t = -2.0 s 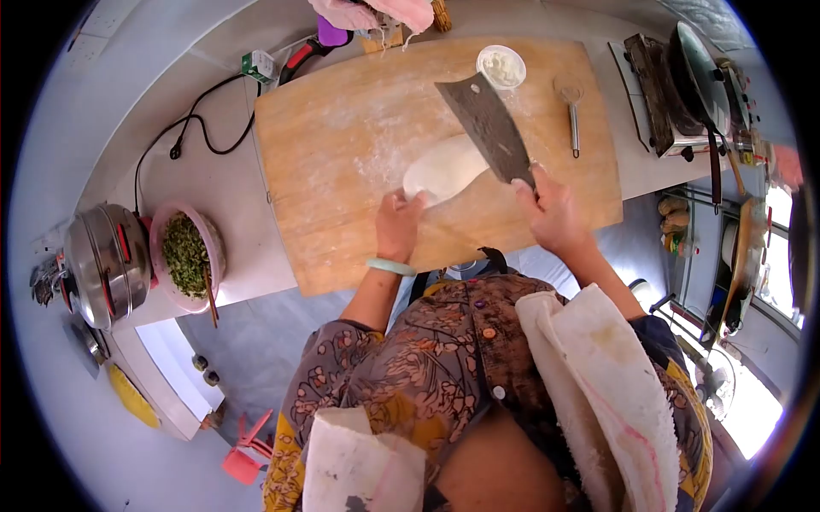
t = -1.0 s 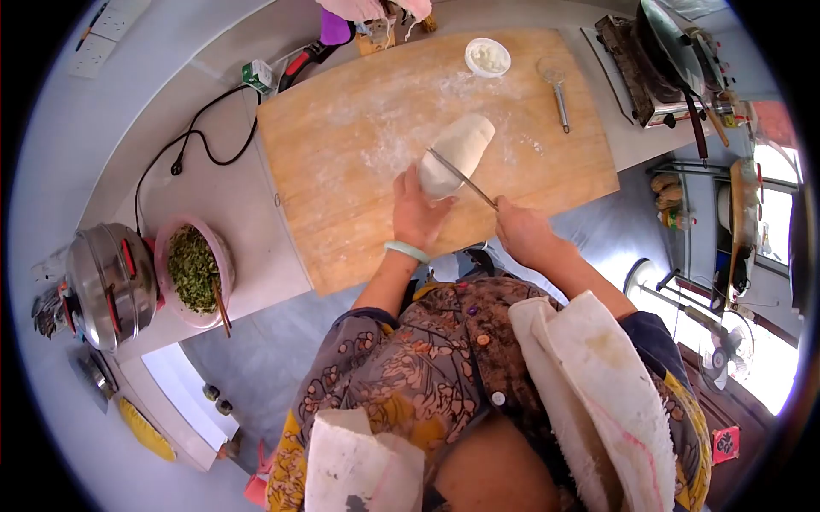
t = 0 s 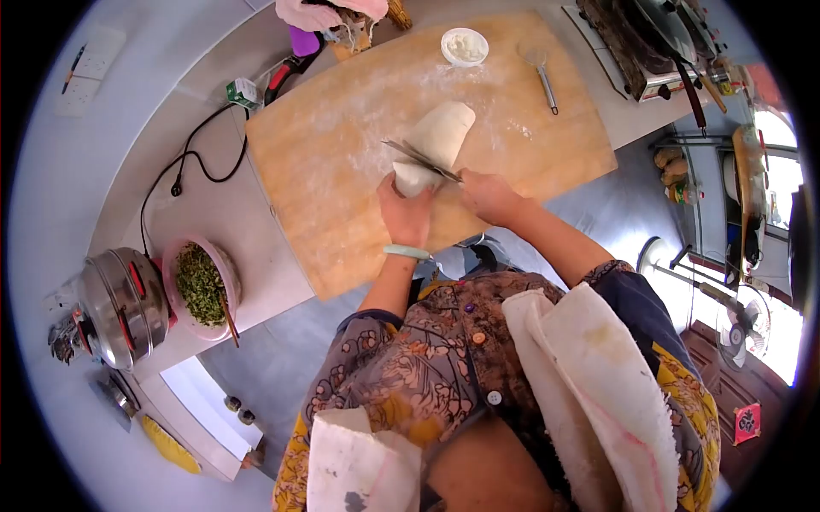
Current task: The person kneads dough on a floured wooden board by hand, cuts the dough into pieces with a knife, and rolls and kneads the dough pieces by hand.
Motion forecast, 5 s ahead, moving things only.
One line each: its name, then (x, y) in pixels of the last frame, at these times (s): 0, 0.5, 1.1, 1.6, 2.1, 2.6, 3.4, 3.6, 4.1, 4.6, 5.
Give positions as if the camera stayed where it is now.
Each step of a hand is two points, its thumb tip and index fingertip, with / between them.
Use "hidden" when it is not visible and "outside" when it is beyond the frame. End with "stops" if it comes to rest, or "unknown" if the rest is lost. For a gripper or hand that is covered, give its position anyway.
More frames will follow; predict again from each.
cleaver with wooden handle: (429, 164) (446, 156) (461, 160) (468, 162) (516, 114) (450, 126) (428, 128) (423, 127) (463, 119) (469, 114) (455, 124)
dough piece: (439, 134) (439, 134) (439, 134) (439, 134) (439, 134) (446, 129) (439, 121) (442, 111) (457, 108) (457, 108) (456, 115)
dough piece: (414, 178) (357, 180) stops
left hand: (426, 186)/(394, 174) (360, 191)/(334, 177) (409, 141)/(428, 140) (436, 161)/(449, 164) (470, 185)/(464, 182) (450, 161)/(410, 132) (447, 164)/(411, 137) (448, 162)/(410, 136) (439, 187)/(406, 157) (446, 169)/(405, 138) (459, 158)/(415, 128)
right hand: (465, 193)/(460, 179) (467, 186)/(469, 189) (487, 194)/(485, 195) (492, 199)/(490, 202) (515, 159)/(514, 162) (485, 167)/(483, 154) (469, 167)/(472, 158) (460, 164)/(465, 154) (484, 159)/(484, 148) (498, 153)/(498, 142) (486, 165)/(485, 151)

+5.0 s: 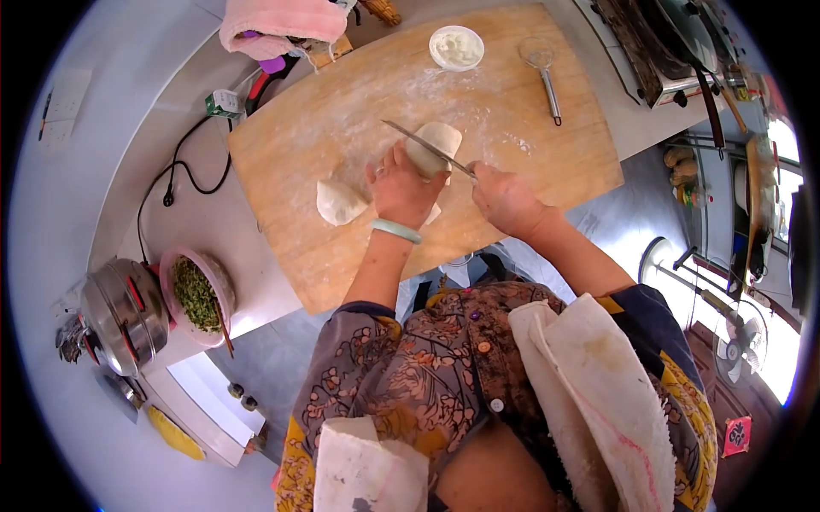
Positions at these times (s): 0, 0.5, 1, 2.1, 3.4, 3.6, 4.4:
cleaver with wooden handle: (436, 151) (421, 141) (462, 126) (554, 38) stops
dough piece: (433, 146) (434, 137) (435, 137) (435, 137) (381, 72) stops
dough piece: (340, 202) (340, 202) (340, 202) (336, 197) (304, 142) stops
dough piece: (432, 212) (432, 212) (432, 212) (432, 212) (432, 212) (432, 212) (371, 197)
dough piece: hidden hidden (397, 152) (382, 142) (382, 142) (382, 142) (331, 102)
left hand: (446, 178)/(399, 143) (442, 172)/(399, 140) (407, 161)/(367, 140) (374, 215)/(347, 191) (323, 153)/(275, 126) (328, 175)/(280, 155) (380, 195)/(348, 189)
right hand: (474, 188)/(474, 172) (463, 172)/(464, 163) (484, 174)/(488, 168) (563, 60)/(568, 45) (383, 98)/(385, 55) (375, 94)/(375, 50) (340, 121)/(338, 80)

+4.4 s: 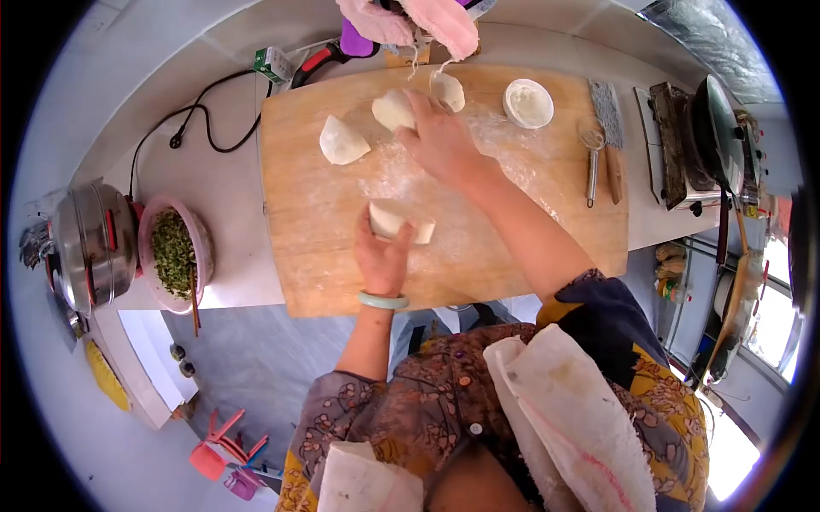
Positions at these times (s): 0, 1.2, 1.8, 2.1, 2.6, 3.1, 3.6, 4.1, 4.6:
dough piece: (401, 221) (400, 211) (391, 195) (456, 200) (449, 203) (438, 178) (440, 243) (442, 165) (443, 216)
left hand: (412, 223)/(378, 204) (391, 229)/(395, 185) (398, 217)/(387, 191) (458, 216)/(447, 170) (360, 240)/(351, 213) (341, 257)/(340, 236) (329, 276)/(330, 262) (327, 281)/(327, 267) (335, 284)/(334, 268)
right hand: (399, 133)/(411, 90) (554, 133)/(549, 116) (533, 164)/(530, 147) (530, 130)/(537, 99) (423, 204)/(427, 168) (430, 159)/(442, 139) (417, 272)/(428, 232) (433, 183)/(439, 148) (424, 207)/(438, 176)

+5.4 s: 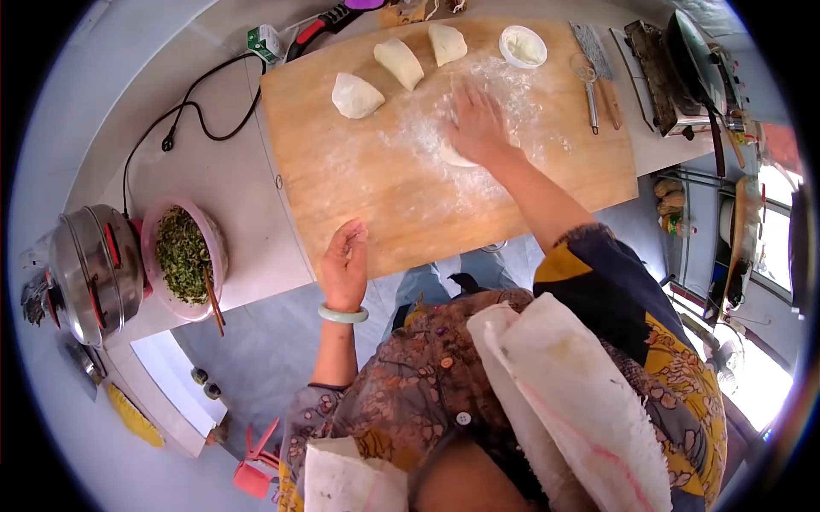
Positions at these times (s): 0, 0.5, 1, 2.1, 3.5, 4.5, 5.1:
dough piece: (464, 152) (458, 148) (477, 175) (484, 180) (490, 190) (485, 177) (493, 175)
left hand: (362, 235)/(359, 223) (361, 238)/(358, 226) (388, 226)/(383, 213) (489, 213)/(467, 172) (513, 224)/(492, 181) (489, 197)/(473, 150) (502, 196)/(487, 150)
right hand: (444, 119)/(457, 88) (437, 113)/(448, 77) (434, 179)/(443, 137) (494, 182)/(493, 151) (538, 180)/(534, 159) (486, 160)/(487, 133) (498, 157)/(509, 129)

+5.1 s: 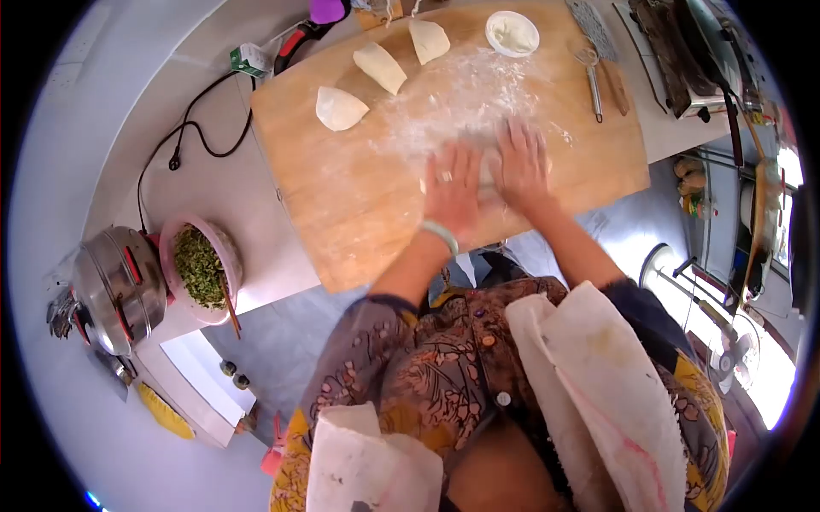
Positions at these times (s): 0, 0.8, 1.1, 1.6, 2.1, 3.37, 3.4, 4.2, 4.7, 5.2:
dough piece: (486, 175) (460, 144) (483, 193) (482, 137) (494, 177) (498, 158) (498, 166) (494, 155) (490, 132) (497, 175)
left hand: (496, 197)/(477, 150) (467, 150)/(437, 103) (470, 245)/(456, 193) (474, 135)/(446, 87) (501, 195)/(472, 159) (510, 178)/(493, 136) (514, 190)/(497, 148) (513, 182)/(486, 132) (501, 147)/(466, 106) (493, 207)/(472, 169)
right hand: (490, 156)/(502, 125) (448, 96)/(457, 67) (478, 211)/(479, 173) (468, 99)/(471, 80) (506, 190)/(508, 159) (549, 160)/(546, 140) (548, 166)/(545, 145) (495, 145)/(491, 119) (492, 103)/(490, 79) (475, 188)/(469, 156)

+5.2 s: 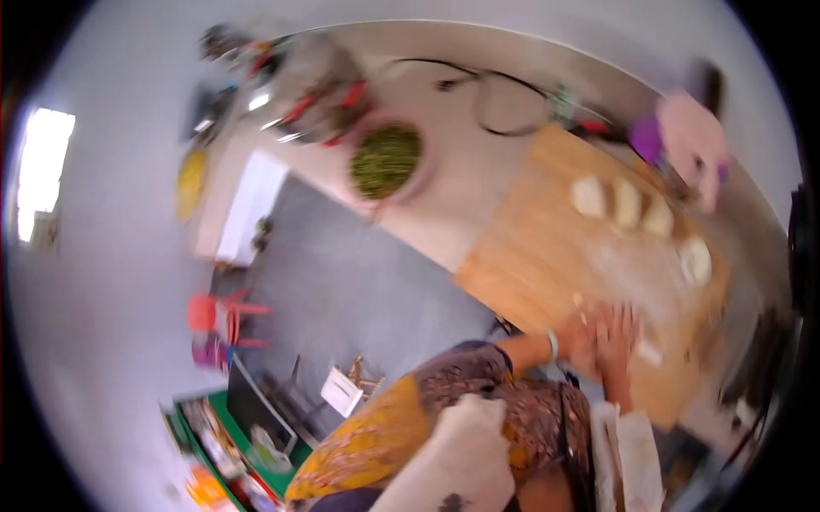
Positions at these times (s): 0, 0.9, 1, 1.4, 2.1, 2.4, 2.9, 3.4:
dough piece: (618, 330) (633, 307) (638, 312) (619, 351) (625, 350) (648, 320) (628, 337) (627, 338)
left hand: (597, 345)/(611, 313) (624, 305)/(638, 265) (642, 300)/(651, 263) (605, 384)/(624, 350) (595, 385)/(623, 354) (640, 326)/(657, 286) (598, 366)/(619, 329) (584, 362)/(613, 326)
right hand: (600, 324)/(614, 305) (646, 287)/(659, 278) (653, 288)/(660, 280) (614, 371)/(631, 354) (620, 376)/(643, 358) (664, 317)/(676, 308) (602, 359)/(629, 341) (605, 361)/(635, 348)

